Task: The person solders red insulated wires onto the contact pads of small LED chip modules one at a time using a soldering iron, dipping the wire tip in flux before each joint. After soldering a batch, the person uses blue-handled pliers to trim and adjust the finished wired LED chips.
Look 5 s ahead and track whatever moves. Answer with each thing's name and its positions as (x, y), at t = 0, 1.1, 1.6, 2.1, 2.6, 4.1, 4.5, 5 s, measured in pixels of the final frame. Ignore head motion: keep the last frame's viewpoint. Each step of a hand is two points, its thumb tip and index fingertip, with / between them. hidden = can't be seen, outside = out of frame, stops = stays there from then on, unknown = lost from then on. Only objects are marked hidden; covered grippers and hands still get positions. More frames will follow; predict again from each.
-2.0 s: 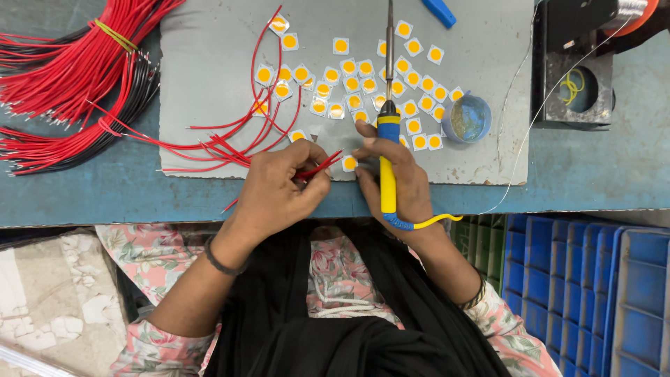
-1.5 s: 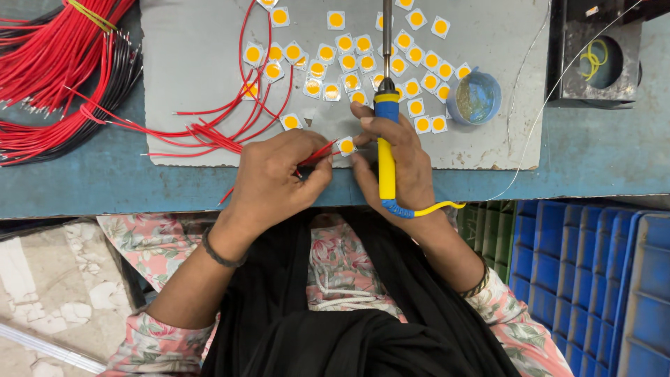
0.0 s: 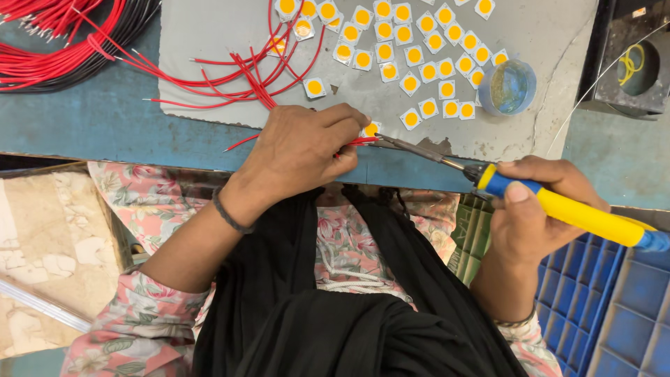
yellow and blue soldering iron: (513, 190) (504, 182) (492, 184) (509, 186) (525, 175) (438, 106) stops
small bunch of red wires: (304, 128) (305, 129) (305, 129) (307, 129) (307, 129) (334, 136) stops
square yellow LED chip: (371, 130) (373, 130) (372, 129) (372, 130) (372, 129) (344, 52) stops
square yellow LED chip: (411, 118) (411, 118) (411, 118) (411, 118) (411, 118) (390, 126) stops
left hand: (349, 147)/(355, 128) (348, 146)/(352, 129) (348, 147)/(352, 130) (350, 148)/(350, 133) (350, 148)/(354, 130) (373, 141)/(368, 129) (365, 146)/(357, 133) (367, 146)/(378, 123)
right hand: (521, 188)/(521, 174) (503, 176)/(504, 160) (484, 175)/(488, 161) (497, 174)/(500, 162) (542, 169)/(534, 154) (391, 136)/(424, 110) stops

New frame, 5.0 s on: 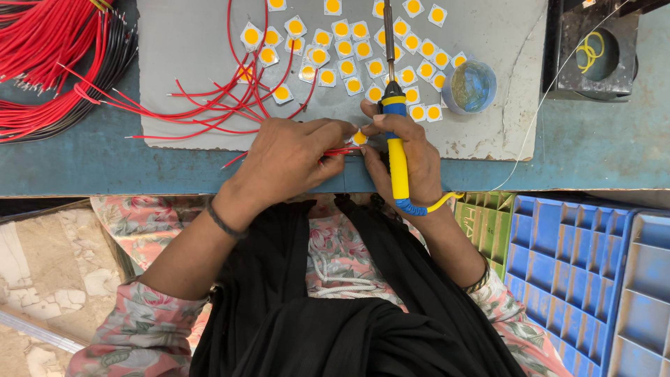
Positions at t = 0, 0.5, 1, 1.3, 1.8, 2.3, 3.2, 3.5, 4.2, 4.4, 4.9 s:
yellow and blue soldering iron: (395, 115) (457, 128) (503, 174) (481, 169) (471, 175) (467, 172) (467, 167) (464, 165) (466, 165) (464, 168) (506, 155)
right hand: (364, 146)/(381, 119) (446, 151)/(472, 110) (518, 173)/(509, 160) (486, 166)/(482, 154) (468, 170)/(469, 155) (460, 164)/(463, 151) (457, 159)/(461, 145) (454, 157)/(458, 145) (456, 156)/(460, 142) (454, 160)/(458, 147) (516, 151)/(514, 131)

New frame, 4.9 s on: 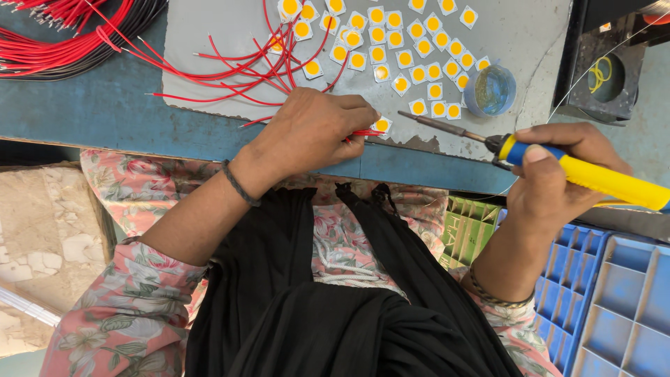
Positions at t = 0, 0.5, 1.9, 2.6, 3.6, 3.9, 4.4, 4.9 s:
yellow and blue soldering iron: (529, 156) (481, 108) (424, 109) (540, 163) (492, 176) (504, 172) (491, 174) (507, 173)
small bunch of red wires: (322, 124) (326, 104) (326, 131) (328, 125) stops
square yellow LED chip: (382, 125) (382, 74) (387, 69) stops
square yellow LED chip: (418, 107) (418, 107) (383, 127) stops
left hand: (354, 134)/(362, 121) (357, 110)/(359, 88) (363, 147)/(368, 127) (363, 143)/(362, 131) stops
right hand: (541, 152)/(538, 134) (456, 119)/(471, 94) (389, 131)/(409, 107) (562, 171)/(561, 145) (487, 168)/(490, 162) (510, 164)/(509, 154) (484, 164)/(487, 156) (508, 162)/(514, 155)

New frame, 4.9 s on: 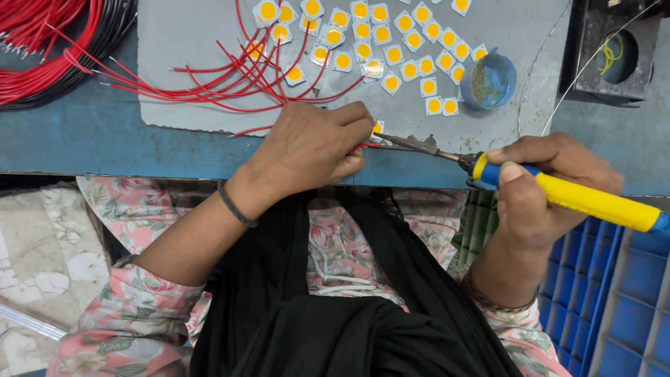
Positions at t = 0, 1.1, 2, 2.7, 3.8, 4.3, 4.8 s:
yellow and blue soldering iron: (509, 175) (502, 172) (498, 170) (509, 171) hidden (426, 112) (424, 94)
small bunch of red wires: (318, 132) (318, 132) (317, 132) (317, 132) (312, 95) (320, 123) (330, 134)
square yellow LED chip: (377, 129) (378, 129) (377, 129) (378, 128) (368, 68) (366, 59) (364, 51)
square yellow LED chip: (392, 83) (392, 83) (392, 83) (392, 83) (392, 83) (392, 83) (371, 118)
left hand: (355, 151)/(354, 137) (353, 149)/(357, 137) (353, 149)/(356, 136) (353, 148)/(356, 135) (360, 102)/(363, 86) (355, 135)/(355, 117) (359, 136)/(357, 124)
right hand: (509, 164)/(515, 155) (504, 161)/(498, 153) (497, 161)/(491, 146) (515, 162)/(507, 150) unknown

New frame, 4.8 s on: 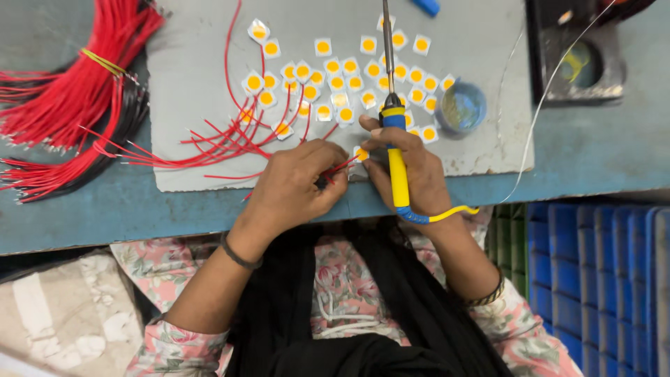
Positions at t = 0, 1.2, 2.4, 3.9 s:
yellow and blue soldering iron: (395, 131) (487, 188) (472, 185) (443, 111)
small bunch of red wires: (317, 178) (308, 172) (307, 172) (308, 162)
square yellow LED chip: (361, 154) (365, 159) (365, 159) (360, 140)
left hand: (344, 175)/(340, 165) (342, 173)/(344, 159) (343, 176)/(343, 163) (344, 164)/(340, 149)
right hand: (366, 159)/(381, 132) (493, 180)/(504, 168) (470, 176)/(477, 171) (421, 126)/(431, 99)

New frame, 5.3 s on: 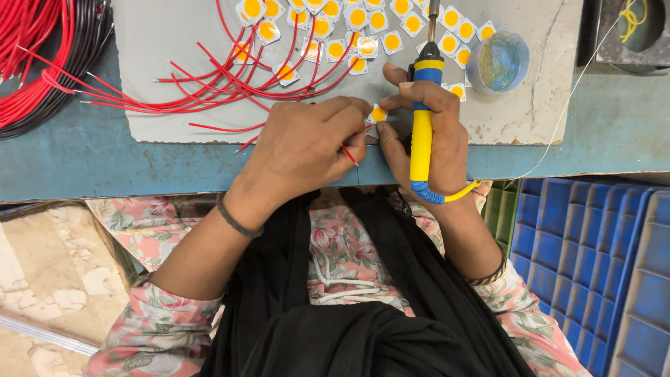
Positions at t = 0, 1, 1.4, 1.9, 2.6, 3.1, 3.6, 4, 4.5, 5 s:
yellow and blue soldering iron: (426, 89) (534, 168) (512, 163) (509, 159) (511, 159) (504, 175) (518, 166) (512, 102) (471, 97) (432, 97)
small bunch of red wires: (317, 130) (314, 125) (315, 126) (319, 126) (319, 124) (320, 124) (320, 123) (298, 92) (311, 122) (325, 131)
square yellow LED chip: (378, 114) (376, 115) (377, 114) (378, 114) (378, 114) (378, 114) (378, 114) (363, 49) stops
square yellow LED chip: (438, 94) (438, 94) (438, 94) (438, 94) (438, 94) (438, 94) (438, 94) (438, 94) (438, 94) (382, 123)
left hand: (360, 127)/(358, 119) (352, 126)/(361, 116) (351, 129)/(360, 115) (356, 130)/(355, 119) (357, 130)/(355, 120) (357, 129)/(357, 118) (357, 129)/(359, 119) (332, 82)/(331, 63) (354, 110)/(357, 88) (355, 127)/(350, 123)
right hand: (384, 122)/(409, 90) (545, 161)/(546, 150) (511, 153)/(517, 141) (512, 150)/(514, 143) (511, 147)/(512, 140) (495, 161)/(505, 152) (523, 151)/(527, 141) (486, 103)/(501, 78) (422, 124)/(454, 100) (393, 125)/(415, 100)

